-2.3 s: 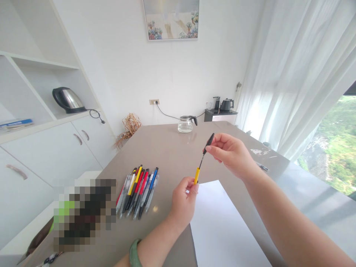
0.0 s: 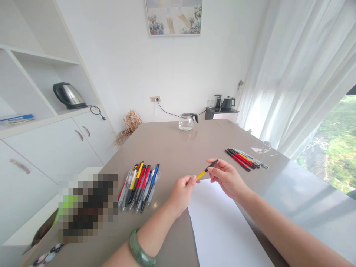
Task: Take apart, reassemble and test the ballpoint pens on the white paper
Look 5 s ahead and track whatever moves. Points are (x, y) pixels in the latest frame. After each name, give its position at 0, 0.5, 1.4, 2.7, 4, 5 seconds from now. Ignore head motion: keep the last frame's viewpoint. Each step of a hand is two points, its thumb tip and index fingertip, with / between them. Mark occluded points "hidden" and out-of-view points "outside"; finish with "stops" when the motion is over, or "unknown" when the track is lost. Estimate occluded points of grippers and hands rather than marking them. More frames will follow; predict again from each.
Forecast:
right hand: (211, 170)/(208, 164) (214, 166)/(207, 166) (212, 168)/(208, 168) (212, 168)/(207, 169) (209, 170)/(209, 174) (212, 168)/(213, 174)

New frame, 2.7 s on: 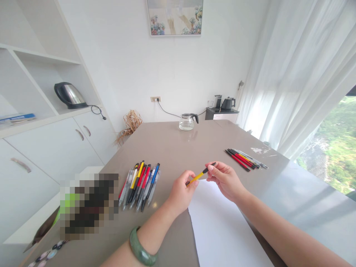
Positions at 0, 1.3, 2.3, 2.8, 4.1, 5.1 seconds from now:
yellow ballpoint pen: (198, 177) (196, 177) (199, 177) (200, 177) (187, 175) (249, 158)
black pen grip tip: (209, 168) (207, 170) (209, 168) (209, 168) (182, 157) (231, 173)
left hand: (198, 181)/(197, 180) (195, 180)/(194, 182) (198, 181)/(198, 184) (199, 182)/(198, 186) (188, 170)/(191, 175) (218, 210)/(219, 209)
right hand: (211, 168)/(207, 168) (209, 170)/(209, 174) (212, 167)/(212, 173) (211, 167)/(206, 169) (199, 202)/(189, 191) (262, 148)/(251, 155)

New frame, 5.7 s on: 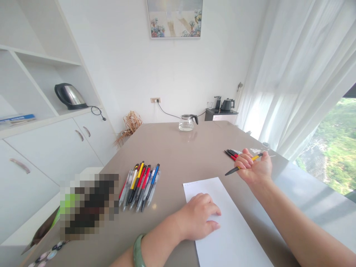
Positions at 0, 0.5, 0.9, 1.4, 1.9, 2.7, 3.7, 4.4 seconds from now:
yellow ballpoint pen: (249, 161) (248, 162) (248, 162) (246, 164) (212, 169) (218, 173) (217, 173) (224, 159)
black pen grip tip: (231, 171) (231, 171) (230, 172) (230, 171) (196, 170) (202, 178) (202, 178) (217, 174)
right hand: (263, 152)/(251, 153) (262, 153)/(251, 154) (264, 152)/(251, 154) (246, 150)/(243, 151) (209, 167)/(208, 169) (205, 178)/(202, 180) (205, 178)/(203, 181) (218, 158)/(215, 157)

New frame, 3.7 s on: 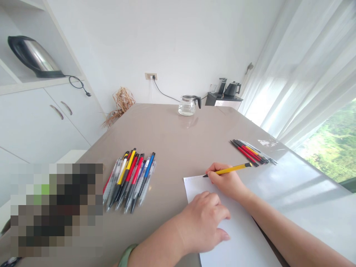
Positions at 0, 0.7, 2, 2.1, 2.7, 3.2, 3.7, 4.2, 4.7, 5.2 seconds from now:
yellow ballpoint pen: (229, 170) (255, 153) (326, 142) (325, 141) (264, 146) (251, 156) (250, 154) (253, 154) (253, 153) (256, 153)
black pen grip tip: (209, 174) (236, 173) (270, 146) (270, 144) (243, 137) (235, 146) (235, 145) (239, 145) (242, 144) (245, 143)
left hand: (231, 242)/(228, 223) (235, 247)/(231, 225) (236, 249)/(235, 227) stops
right hand: (213, 174)/(210, 178) (235, 152)/(230, 149) (299, 134)/(280, 135) (299, 135)/(284, 132) (256, 152)/(254, 145) (246, 157)/(245, 161) (247, 157)/(247, 161) (249, 156)/(251, 160) (251, 156)/(252, 159) (252, 155)/(254, 158)

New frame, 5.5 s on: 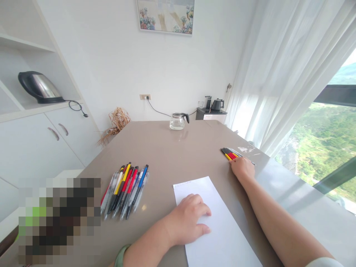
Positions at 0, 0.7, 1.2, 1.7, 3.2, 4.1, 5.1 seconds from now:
clear ballpoint pen: hidden hidden hidden hidden (183, 181) (195, 162) (193, 165)
red ballpoint pen: (132, 185) (132, 185) (132, 185) (132, 185) (157, 179) (168, 186) (143, 185)
right hand: (232, 160)/(234, 164) (234, 160)/(233, 162) (211, 167)/(215, 173) (198, 182)/(206, 188) (194, 184)/(190, 175) (210, 161)/(207, 167) (208, 162)/(206, 168)

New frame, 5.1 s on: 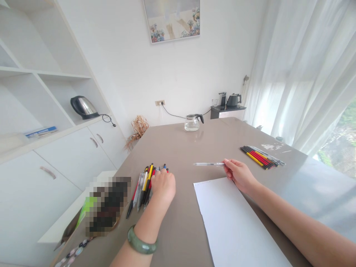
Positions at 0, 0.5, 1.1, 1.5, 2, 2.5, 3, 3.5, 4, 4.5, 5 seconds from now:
clear ballpoint pen: (211, 164) (205, 171) (205, 170) (205, 170) (205, 170) (205, 170) stops
left hand: (169, 179)/(171, 181) (194, 176)/(195, 177) (190, 172)/(190, 183) (193, 175)/(190, 170) (188, 171)/(190, 178) (190, 172)/(191, 177) (191, 173)/(190, 174) (190, 172)/(190, 175) (191, 173)/(190, 175) (193, 174)/(191, 180) (189, 171)/(192, 179)

